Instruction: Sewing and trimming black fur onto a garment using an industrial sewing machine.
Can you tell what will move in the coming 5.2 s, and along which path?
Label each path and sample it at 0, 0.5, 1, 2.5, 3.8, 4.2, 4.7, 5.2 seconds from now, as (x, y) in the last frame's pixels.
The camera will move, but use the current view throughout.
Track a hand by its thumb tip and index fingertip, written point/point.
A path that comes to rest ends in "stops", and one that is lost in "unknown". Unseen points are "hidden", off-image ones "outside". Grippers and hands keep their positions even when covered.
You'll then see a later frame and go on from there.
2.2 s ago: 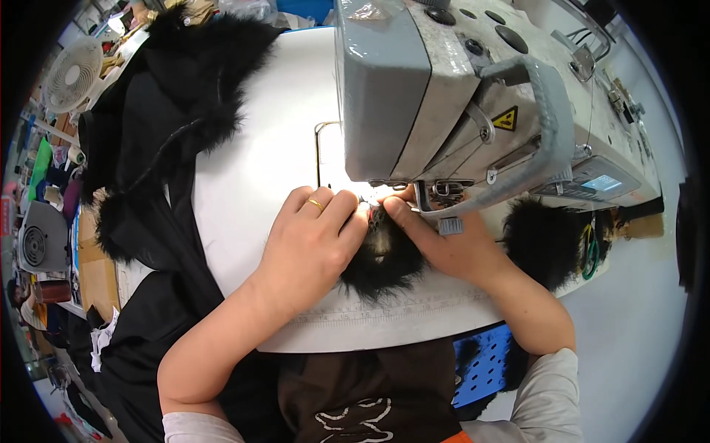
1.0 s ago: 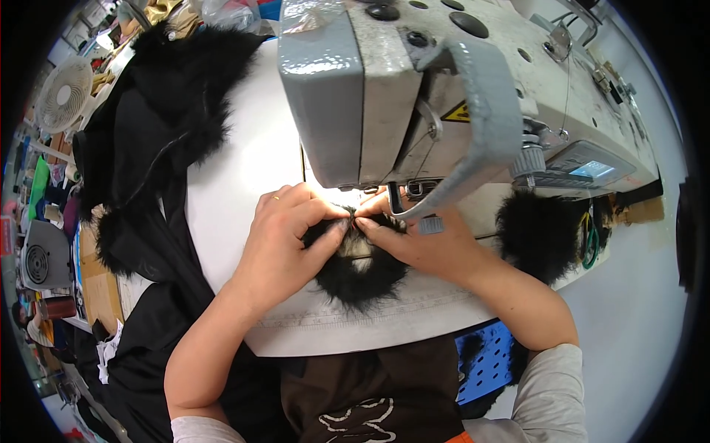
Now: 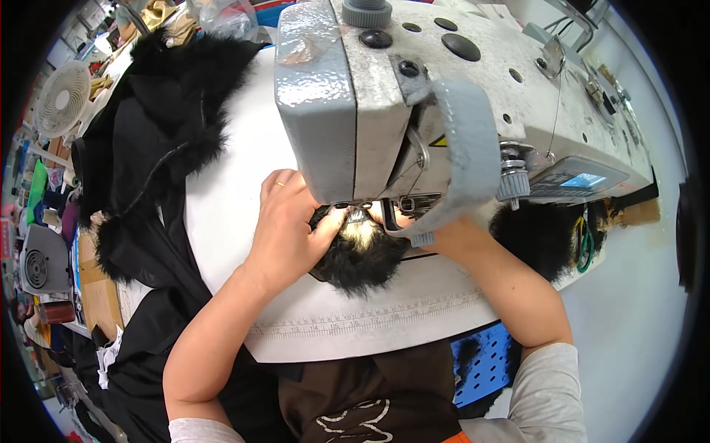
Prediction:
black fur ring: (358, 248) (358, 246) (359, 241) (362, 267) (371, 296) (364, 262) (359, 256) (368, 249)
left hand: (338, 220)/(339, 206) (337, 216)/(340, 203) (338, 210)/(330, 202) (342, 242)/(332, 236) (351, 258)/(350, 249) (340, 226)/(338, 221) (339, 224)/(336, 214) (345, 216)/(328, 213)
right hand: (389, 212)/(388, 199) (394, 225)/(394, 189) (398, 213)/(395, 210) (379, 243)/(387, 224) (380, 259)/(373, 247) (368, 226)/(380, 212) (375, 222)/(376, 204) (400, 219)/(397, 207)

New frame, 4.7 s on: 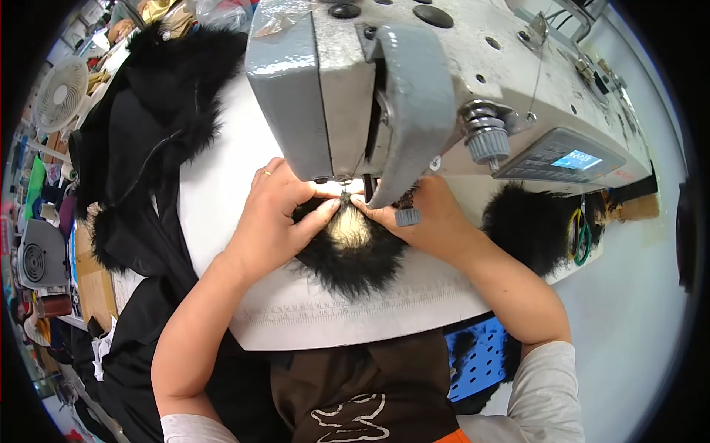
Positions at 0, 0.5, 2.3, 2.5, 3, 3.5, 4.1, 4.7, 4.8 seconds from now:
black fur ring: (351, 244) (360, 237) (367, 284) (359, 278) (367, 234) (340, 311) (340, 326) (352, 315) (364, 309)
large black garment: (131, 343) (131, 343) (131, 343) (131, 343) (131, 343) (131, 343) (173, 419) outside outside
left hand: (329, 211)/(327, 201) (336, 202)/(319, 199) (343, 255)/(344, 237) (329, 250)/(338, 238) (333, 226)/(327, 220) (320, 285)/(312, 286) (173, 348)/(161, 339) (224, 357)/(209, 346) (244, 351)/(227, 353)
right hand: (367, 210)/(368, 191) (394, 208)/(391, 195) (376, 247)/(366, 225) (375, 227)/(348, 212) (370, 220)/(359, 185) (351, 259)/(341, 245) (338, 293)/(344, 295) (363, 280)/(356, 268) (369, 275)/(358, 262)

